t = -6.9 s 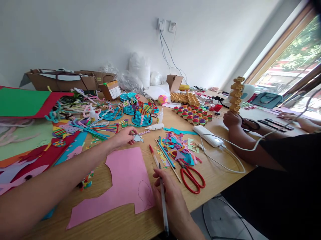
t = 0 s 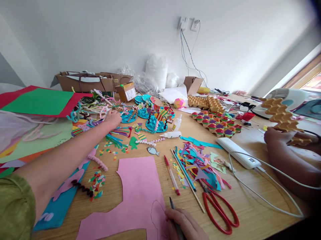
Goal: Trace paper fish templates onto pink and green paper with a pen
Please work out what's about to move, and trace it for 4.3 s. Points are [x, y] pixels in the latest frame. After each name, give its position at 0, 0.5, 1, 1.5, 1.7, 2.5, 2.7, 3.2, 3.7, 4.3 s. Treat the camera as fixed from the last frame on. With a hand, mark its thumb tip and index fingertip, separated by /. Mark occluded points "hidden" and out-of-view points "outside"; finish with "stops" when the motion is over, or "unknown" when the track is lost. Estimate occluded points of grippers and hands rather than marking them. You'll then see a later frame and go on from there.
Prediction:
white striped paper fish template: hidden hidden hidden [99, 230] [97, 231] outside outside outside stops
left hand: [122, 122]/[123, 118] [127, 118]/[127, 114] [115, 174]/[118, 180] [92, 224]/[99, 229] [89, 227]/[98, 228] outside/[88, 232] outside outside outside outside

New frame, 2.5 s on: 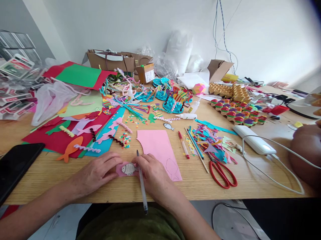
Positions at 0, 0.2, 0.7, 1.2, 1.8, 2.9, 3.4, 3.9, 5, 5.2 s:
clear pen with black cap: [142, 182] [138, 183] [137, 181] [137, 181] [135, 180] [139, 179] stops
left hand: [116, 168]/[124, 164] [114, 169]/[123, 168] [112, 172]/[123, 174] [110, 174]/[122, 174] [109, 175]/[121, 175] [108, 175]/[121, 174] [107, 175]/[122, 174] [107, 175]/[122, 174] [109, 177]/[121, 175] [111, 175]/[122, 176]

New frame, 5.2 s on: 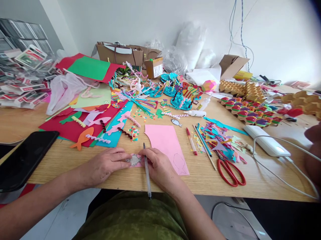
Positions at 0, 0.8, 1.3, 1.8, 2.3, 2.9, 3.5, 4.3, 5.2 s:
clear pen with black cap: [147, 171] [163, 157] [150, 156] [148, 158] [146, 159] [145, 162] stops
white striped paper fish template: [134, 160] [133, 161] [129, 162] stops
left hand: [121, 165]/[131, 166] [133, 158]/[134, 166] [136, 158]/[131, 166] [137, 158]/[130, 166] [134, 157]/[128, 165] [134, 158]/[127, 165] [133, 156]/[127, 162] stops
right hand: [143, 159]/[137, 157] [147, 159]/[146, 163] [136, 163]/[134, 166] [136, 165]/[133, 167] [135, 165]/[130, 169] [130, 164]/[127, 168] [130, 163]/[129, 166] stops

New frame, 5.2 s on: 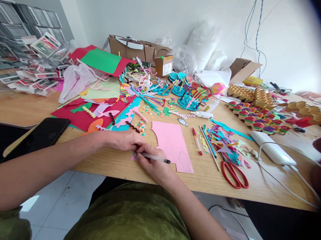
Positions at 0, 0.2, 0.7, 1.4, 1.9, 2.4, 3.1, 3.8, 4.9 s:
clear pen with black cap: [153, 157] [169, 158] [160, 171] [159, 166] [157, 141] [152, 142] [151, 143] [154, 142] [156, 141]
white striped paper fish template: [135, 155] [139, 154] [138, 154] [141, 153] [139, 152] [136, 151] [135, 152] [140, 153] [143, 152]
left hand: [139, 149]/[135, 154] [139, 149]/[138, 156] [138, 149]/[143, 150] [138, 160]/[142, 162] [135, 165]/[142, 159] [135, 165]/[142, 161] [134, 165]/[142, 160] [134, 165]/[142, 160] [135, 161]/[145, 158]
right hand: [139, 155]/[136, 157] [147, 153]/[144, 156] [146, 157]/[141, 156] [145, 156]/[141, 155] [143, 147]/[142, 147] [139, 150]/[139, 149] [138, 151]/[139, 151] [143, 149]/[143, 148] [145, 148]/[145, 147]

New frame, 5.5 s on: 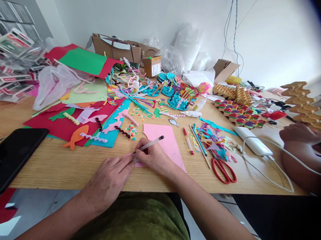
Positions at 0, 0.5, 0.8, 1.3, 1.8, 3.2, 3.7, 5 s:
clear pen with black cap: [149, 145] [150, 147] [151, 146] [150, 146] [150, 146] [154, 150] [153, 152] [154, 154]

